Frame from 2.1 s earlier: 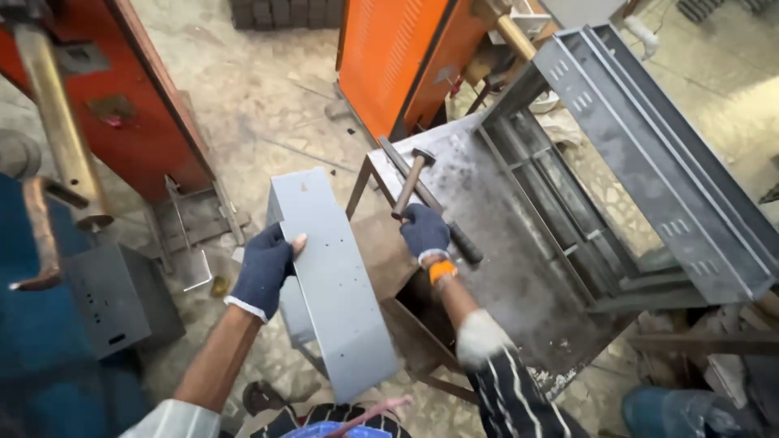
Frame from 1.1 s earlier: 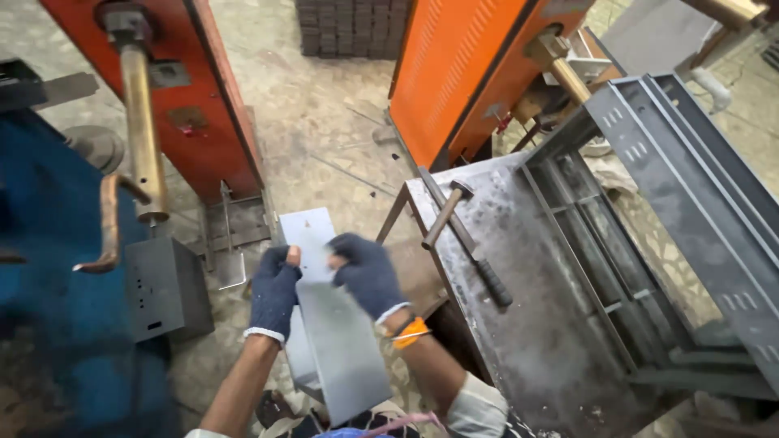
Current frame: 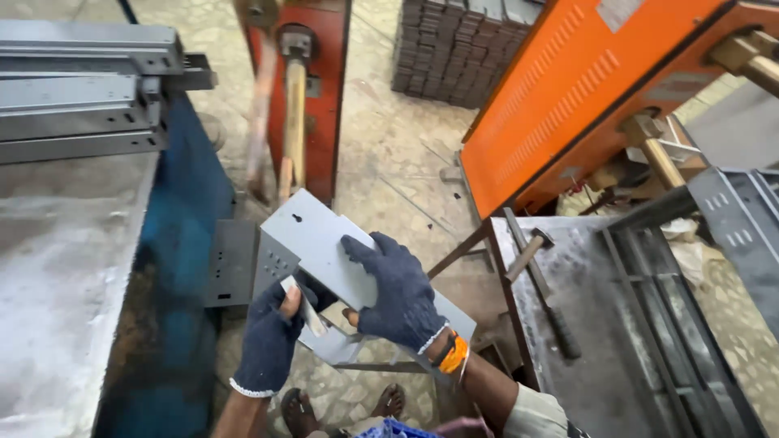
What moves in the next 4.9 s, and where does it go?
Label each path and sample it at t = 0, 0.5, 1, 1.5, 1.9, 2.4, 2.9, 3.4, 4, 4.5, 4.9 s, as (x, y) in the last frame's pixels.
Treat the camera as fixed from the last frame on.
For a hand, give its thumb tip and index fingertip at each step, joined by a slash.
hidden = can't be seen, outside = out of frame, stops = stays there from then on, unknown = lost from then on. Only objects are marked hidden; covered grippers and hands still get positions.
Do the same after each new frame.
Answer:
gray sheet-metal box frame: (359, 286) (334, 281) (324, 283) (321, 282) (316, 281) (317, 276) (327, 272) (335, 272) stops
small flat metal strip: (303, 305) (230, 243) (241, 223) (242, 228) (241, 215) (241, 215) hidden hidden hidden hidden hidden
left hand: (294, 283)/(310, 292) (232, 253)/(227, 241) (250, 224)/(252, 209) (241, 238)/(245, 213) (225, 233)/(227, 209) (231, 226)/(231, 207) (249, 211)/(252, 195) (275, 245)/(249, 203) (286, 218)/(248, 200) (292, 224)/(252, 202) (291, 227)/(254, 205)
right hand: (351, 313)/(353, 242) (323, 302)/(323, 230) (317, 310)/(321, 234) (317, 308)/(320, 236) (315, 311)/(321, 238) (317, 305)/(320, 230) (322, 306)/(318, 229) (324, 304)/(320, 229) (314, 301)/(316, 226) stops

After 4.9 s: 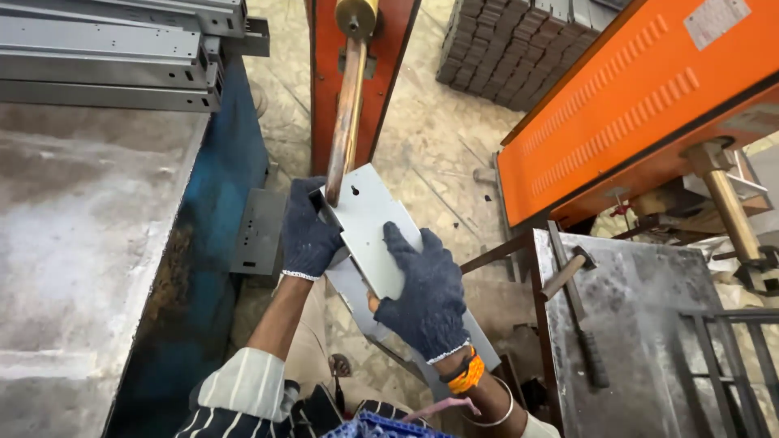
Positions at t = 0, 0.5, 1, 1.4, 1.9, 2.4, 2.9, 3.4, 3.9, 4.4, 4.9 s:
gray sheet-metal box frame: (399, 274) (398, 275) (397, 270) (400, 269) (401, 275) (391, 262) (410, 261) (422, 246) (422, 246) (394, 270) (368, 283)
left hand: (357, 217)/(325, 189) (366, 222)/(330, 184) (350, 217)/(323, 185) (352, 215)/(327, 183) (356, 219)/(323, 188) (337, 204)/(312, 179) (371, 235)/(330, 192) (372, 236)/(326, 204) (370, 237)/(326, 201) (365, 238)/(333, 192) (354, 242)/(340, 197)
right hand: (372, 297)/(390, 227) (373, 304)/(393, 228) (374, 294)/(391, 223) (375, 297)/(393, 224) (376, 300)/(392, 229) (363, 289)/(382, 217) (401, 287)/(404, 220) (413, 282)/(403, 217) (414, 289)/(406, 220) (385, 301)/(405, 226) (352, 277)/(408, 207)

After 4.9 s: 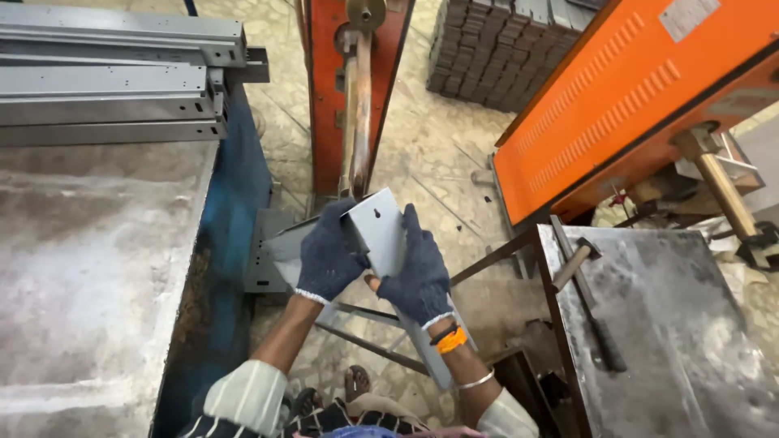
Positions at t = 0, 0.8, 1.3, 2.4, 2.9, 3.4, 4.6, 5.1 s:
gray sheet-metal box frame: (387, 286) (419, 339) (384, 322) (315, 313) (329, 298) (336, 314) (298, 384) (290, 324)
small flat metal strip: hidden hidden hidden (396, 254) hidden hidden (303, 256) (276, 209)
left hand: (368, 249)/(352, 208) (326, 292)/(329, 278) (249, 258)/(260, 264) (382, 280)/(373, 279) (386, 313)/(387, 292) (172, 228)/(183, 229) (287, 271)/(294, 286) (260, 220)/(266, 234)
right hand: (371, 282)/(416, 210) (380, 341)/(425, 251) (430, 407)/(525, 270) (451, 328)/(472, 291) (377, 338)/(393, 322) (394, 347)/(419, 336) (393, 326)/(389, 290) (347, 299)/(376, 232)

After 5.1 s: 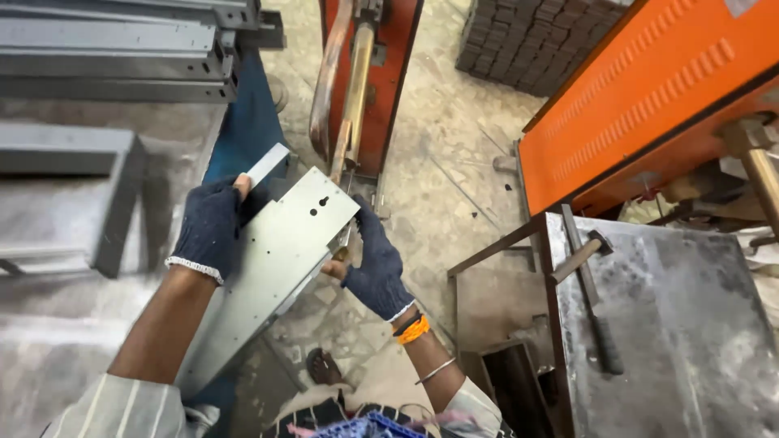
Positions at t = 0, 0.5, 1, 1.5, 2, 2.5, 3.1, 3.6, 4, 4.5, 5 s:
gray sheet-metal box frame: (265, 280) (273, 247) (278, 234) (266, 252) (275, 251) (277, 251) (276, 249) (275, 244) (273, 247) (273, 253) (265, 253)
small flat metal strip: (264, 167) (274, 134) (273, 131) (265, 178) (360, 219) (373, 170) (370, 173) hidden hidden hidden hidden
left hand: (246, 176)/(254, 191) (258, 140)/(263, 158) (260, 142)/(268, 152) (255, 198)/(271, 197) (299, 200)/(290, 161) (298, 193)/(292, 161) (294, 169)/(285, 159) (295, 167)/(286, 159) (294, 165)/(289, 164) stops
right hand: (320, 261)/(358, 197) (320, 221)/(357, 153) (325, 216)/(350, 152) (329, 212)/(365, 170) (355, 222)/(354, 213) (383, 178)/(376, 168) (380, 180)/(376, 170) (364, 155)/(353, 152) (362, 151)/(351, 149) (361, 155)/(349, 151) (358, 170)/(348, 156)

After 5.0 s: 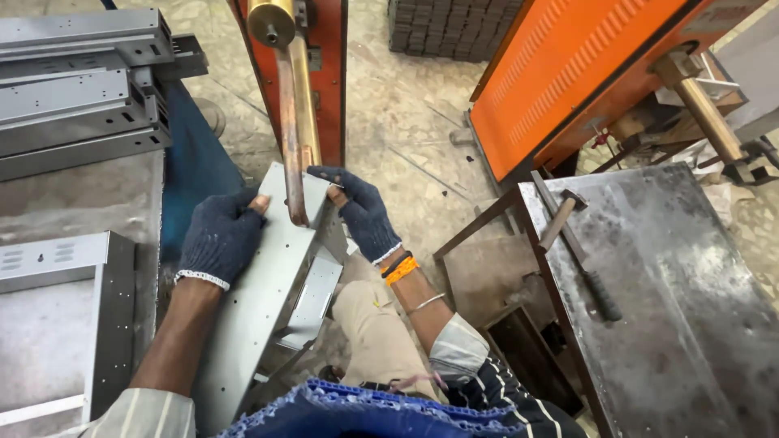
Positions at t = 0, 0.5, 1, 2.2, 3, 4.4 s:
gray sheet-metal box frame: (258, 292) (257, 297) (260, 289) (257, 295) (263, 275) (272, 285)
right hand: (328, 185)/(314, 174) (325, 195)/(313, 181) (324, 194)/(316, 183) (294, 234)/(319, 187) (302, 214)/(322, 169) (331, 177)/(322, 169)

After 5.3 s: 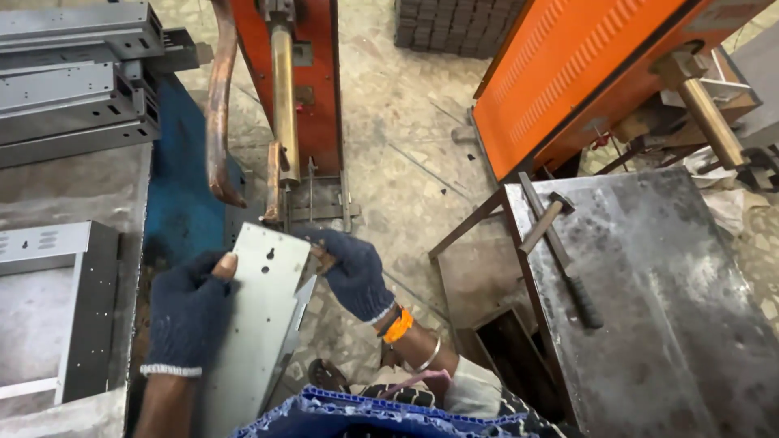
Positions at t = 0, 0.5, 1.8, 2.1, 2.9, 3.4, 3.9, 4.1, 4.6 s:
gray sheet-metal box frame: (256, 322) (308, 316) (394, 281) (389, 271) (391, 273) (390, 266) (384, 262) stops
wooden-handled hammer: (543, 224) (543, 224) (555, 217) (572, 278) (464, 288) (438, 285) (440, 279) (426, 278) (435, 278)
small flat metal strip: hidden (382, 256) (378, 214) (374, 203) hidden hidden hidden hidden hidden
left hand: (233, 259)/(232, 261) (297, 245)/(293, 233) (393, 211)/(384, 215) (389, 202)/(381, 202) (384, 208)/(376, 206) (381, 207)/(373, 207) (374, 207)/(362, 206) (373, 206)/(362, 207) (369, 207)/(360, 213)
right hand: (321, 247)/(305, 231) (399, 265)/(389, 249) (551, 228)/(537, 233) (556, 270)/(535, 263) (471, 263)/(441, 266) (451, 266)/(431, 276) (442, 260)/(423, 269) (435, 266)/(416, 271) (439, 262)/(420, 264)

